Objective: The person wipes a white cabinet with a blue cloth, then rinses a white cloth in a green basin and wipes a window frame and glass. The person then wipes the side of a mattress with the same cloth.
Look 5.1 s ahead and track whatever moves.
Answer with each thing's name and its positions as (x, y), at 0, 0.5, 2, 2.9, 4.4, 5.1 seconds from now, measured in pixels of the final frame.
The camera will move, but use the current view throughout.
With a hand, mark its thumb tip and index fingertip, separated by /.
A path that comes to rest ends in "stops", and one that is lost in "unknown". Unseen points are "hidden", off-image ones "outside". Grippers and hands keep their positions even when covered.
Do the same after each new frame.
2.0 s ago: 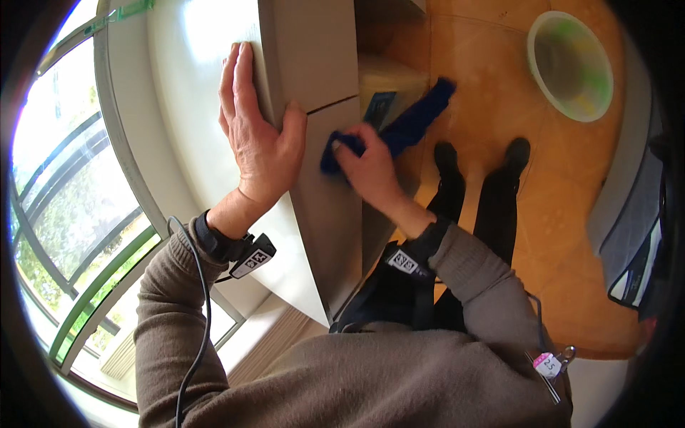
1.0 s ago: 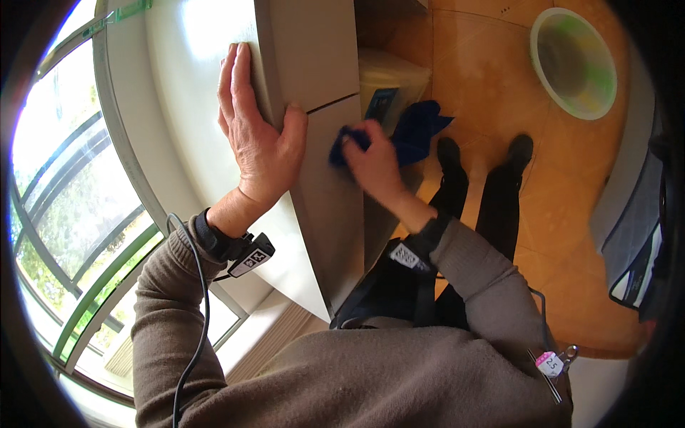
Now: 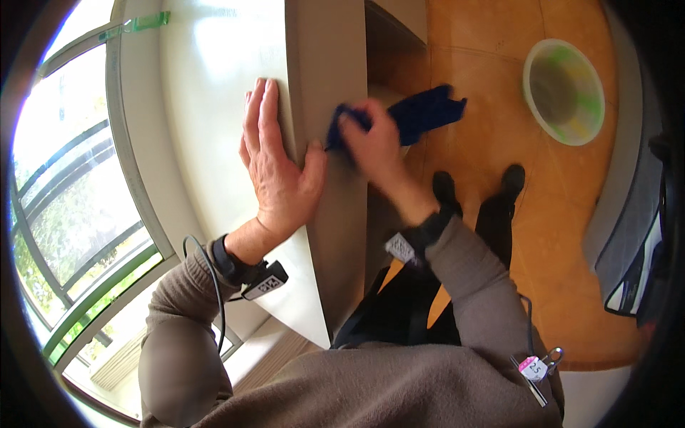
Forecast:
blue cloth: (407, 118) (422, 174) (410, 182) (415, 182) (425, 139) (417, 151)
right hand: (347, 116)/(352, 106) (359, 174)/(363, 166) (348, 175)/(353, 166) (350, 182)/(354, 175) (376, 102)/(380, 100) (359, 157)/(364, 149)

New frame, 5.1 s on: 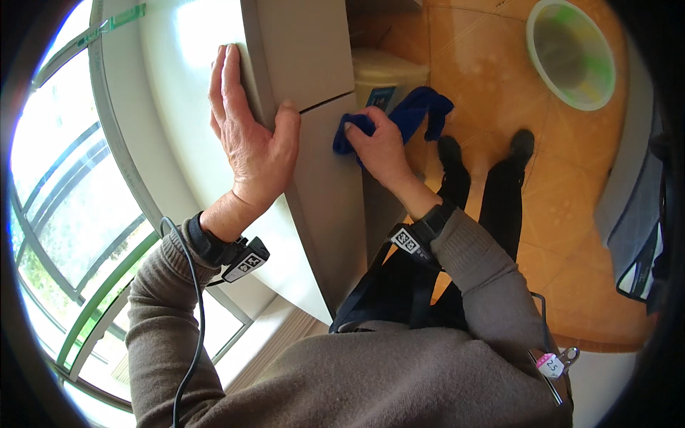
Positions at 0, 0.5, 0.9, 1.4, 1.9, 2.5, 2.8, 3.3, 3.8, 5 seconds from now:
blue cloth: (405, 118) (410, 114) (393, 134) (387, 127) (401, 138) (399, 111) (394, 122) (422, 101) (392, 152) (398, 134)
right hand: (341, 128)/(348, 119) (354, 124)/(362, 113) (324, 152)/(329, 140) (326, 147)/(326, 131) (326, 150)/(329, 140) (337, 144)/(338, 132) (333, 142)/(331, 131) (362, 101)/(366, 95) (339, 162)/(340, 154) (333, 136)/(339, 130)

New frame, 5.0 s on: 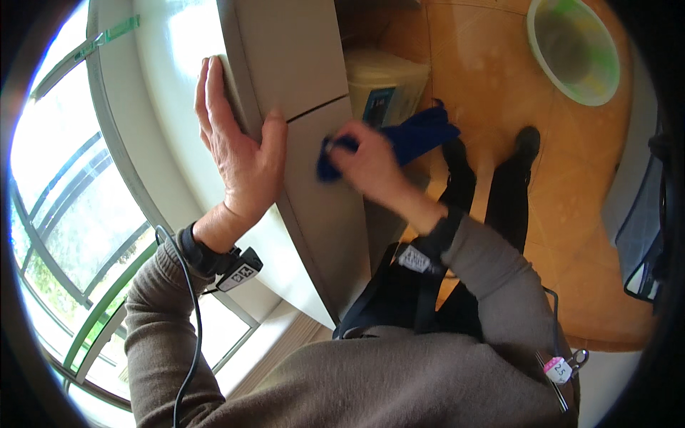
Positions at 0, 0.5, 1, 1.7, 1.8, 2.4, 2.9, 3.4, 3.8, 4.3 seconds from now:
blue cloth: (400, 140) (384, 97) (384, 85) (383, 86) (391, 69) outside hidden hidden hidden hidden
left hand: (269, 112)/(214, 58) (267, 124)/(212, 69) (263, 128)/(214, 71) (269, 129)/(215, 80) (274, 132)/(220, 82) unknown
right hand: (332, 144)/(338, 137) (312, 101)/(318, 93) (315, 88)/(321, 82) (294, 112)/(307, 98) (302, 58)/(314, 53) outside unknown

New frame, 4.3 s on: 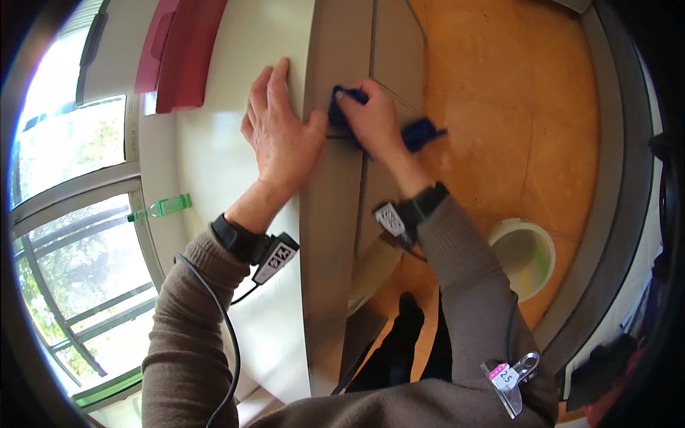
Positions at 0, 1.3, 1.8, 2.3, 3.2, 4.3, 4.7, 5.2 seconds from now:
blue cloth: (351, 107) (387, 256) (335, 202) (336, 220) (375, 109) (370, 117) (366, 161) (362, 195)
left hand: (313, 113)/(281, 65) (363, 274)/(352, 234) (308, 207)/(303, 190) (305, 208)/(301, 190) (318, 298)/(314, 265) (322, 307)/(309, 264) (322, 306)/(308, 263) (321, 301)/(311, 265)
right hand: (350, 92)/(356, 88) (437, 186)/(431, 174) (349, 86)/(354, 84) (355, 146)/(353, 140) (379, 109)/(372, 86) (340, 136)/(343, 126) (342, 184)/(343, 184) (338, 189)/(353, 169)

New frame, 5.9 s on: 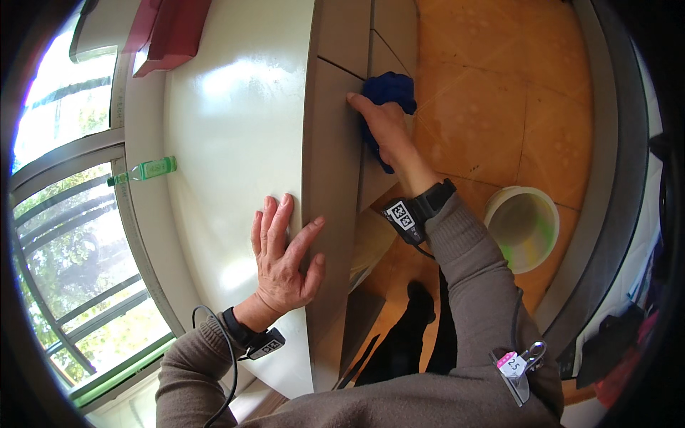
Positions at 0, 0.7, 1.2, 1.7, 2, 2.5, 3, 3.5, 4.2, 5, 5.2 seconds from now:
blue cloth: (385, 98) (368, 106) (348, 253) (339, 238) (332, 337) (333, 295) (309, 369) (310, 362) (309, 367) (320, 360) (309, 357)
left hand: (315, 255)/(318, 219) (317, 254)/(318, 219) (317, 249)/(309, 208) (307, 365)/(301, 341) (304, 380)/(294, 357) (298, 382)/(285, 358) (286, 379)/(279, 363) (271, 356)/(262, 343) (278, 381)/(268, 374) stops
right hand: (352, 93)/(360, 113) (328, 122)/(335, 102) (307, 286)/(316, 254) (323, 244)/(322, 226) (305, 349)/(310, 331) (312, 300)/(313, 288) (293, 375)/(294, 357) (292, 368)/(292, 358) (296, 369)/(299, 363) (301, 360)/(306, 352) (298, 359)/(302, 354)

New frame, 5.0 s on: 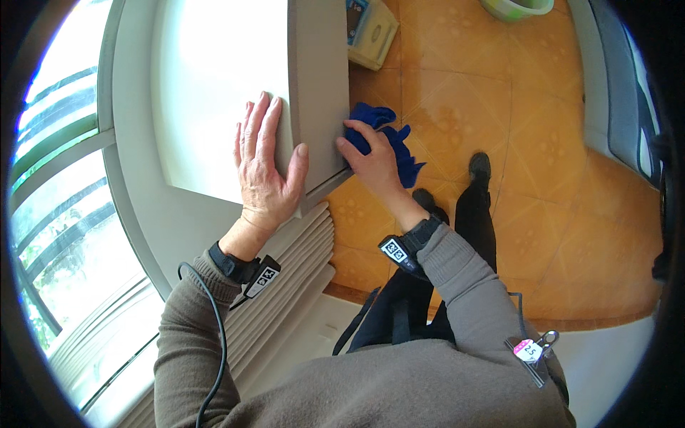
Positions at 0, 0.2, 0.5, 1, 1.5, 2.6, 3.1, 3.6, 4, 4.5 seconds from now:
blue cloth: (385, 137) (363, 128) (361, 131) (357, 129) (359, 129) (363, 123) (349, 151) (363, 133) (347, 99) outside
right hand: (346, 144)/(355, 128) (341, 136)/(348, 129) (341, 135)/(344, 133) (340, 133)/(341, 132) (337, 134)/(340, 130) (346, 103)/(360, 88) (325, 165)/(333, 144) (361, 108)/(371, 106) (307, 110)/(316, 94) outside

